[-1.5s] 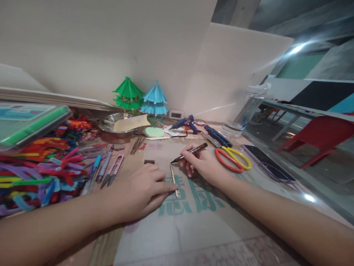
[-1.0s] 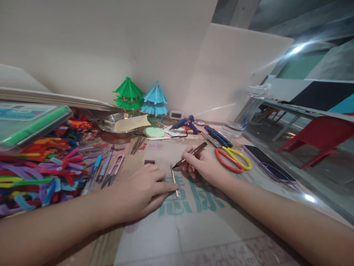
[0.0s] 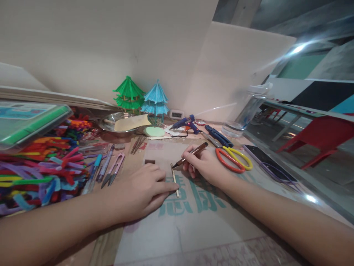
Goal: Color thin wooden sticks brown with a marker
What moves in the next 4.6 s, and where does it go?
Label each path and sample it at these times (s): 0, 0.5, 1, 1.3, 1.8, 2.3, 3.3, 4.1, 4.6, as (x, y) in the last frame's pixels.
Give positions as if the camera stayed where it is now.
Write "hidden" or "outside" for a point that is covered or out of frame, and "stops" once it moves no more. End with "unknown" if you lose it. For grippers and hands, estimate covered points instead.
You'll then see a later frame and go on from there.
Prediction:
thin wooden stick: (175, 180) (175, 180) (175, 180) (174, 180) (174, 180) (174, 180) (171, 173) stops

